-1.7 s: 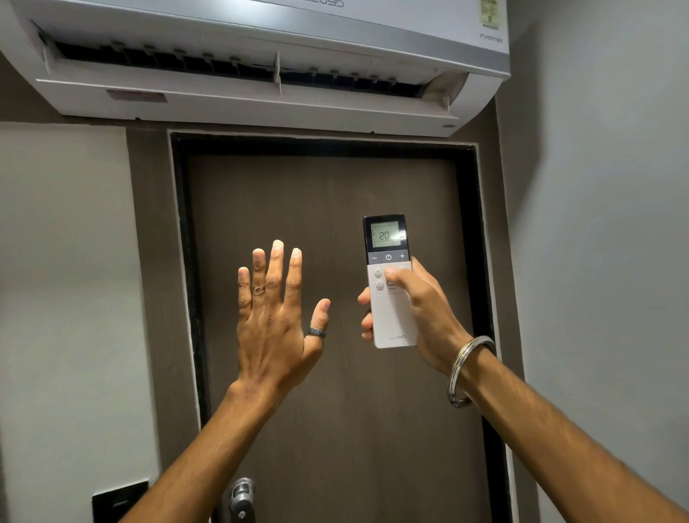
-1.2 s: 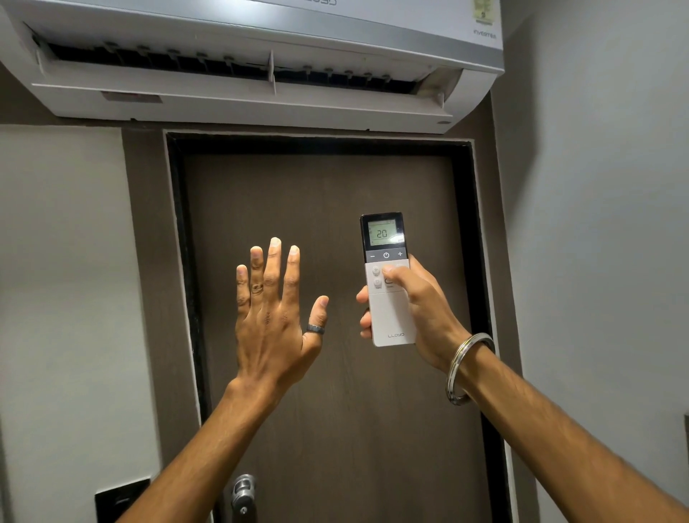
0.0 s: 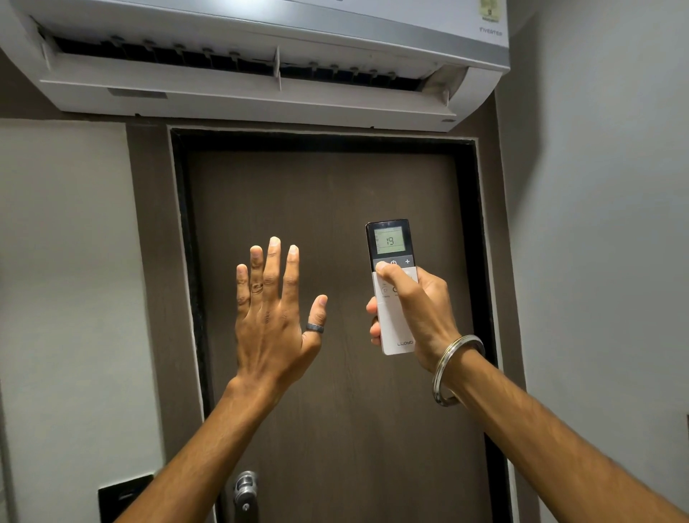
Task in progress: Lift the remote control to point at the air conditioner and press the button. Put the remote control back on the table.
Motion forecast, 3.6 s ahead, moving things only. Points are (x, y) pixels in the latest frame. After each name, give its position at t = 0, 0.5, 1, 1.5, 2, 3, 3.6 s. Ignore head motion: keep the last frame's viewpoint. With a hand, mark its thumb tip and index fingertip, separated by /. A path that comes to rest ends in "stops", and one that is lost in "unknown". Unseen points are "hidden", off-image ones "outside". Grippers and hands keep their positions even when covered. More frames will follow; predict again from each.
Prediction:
white remote control with black display: (394, 288) (398, 290) (401, 291) (407, 292) (410, 289) outside outside
left hand: (318, 294)/(285, 245) (316, 292)/(283, 243) (321, 294)/(287, 246) (326, 292)/(293, 244) (330, 290)/(297, 241) outside outside
right hand: (380, 264)/(380, 280) (382, 267)/(383, 283) (385, 267)/(386, 286) (392, 267)/(393, 285) (396, 263)/(396, 281) outside outside

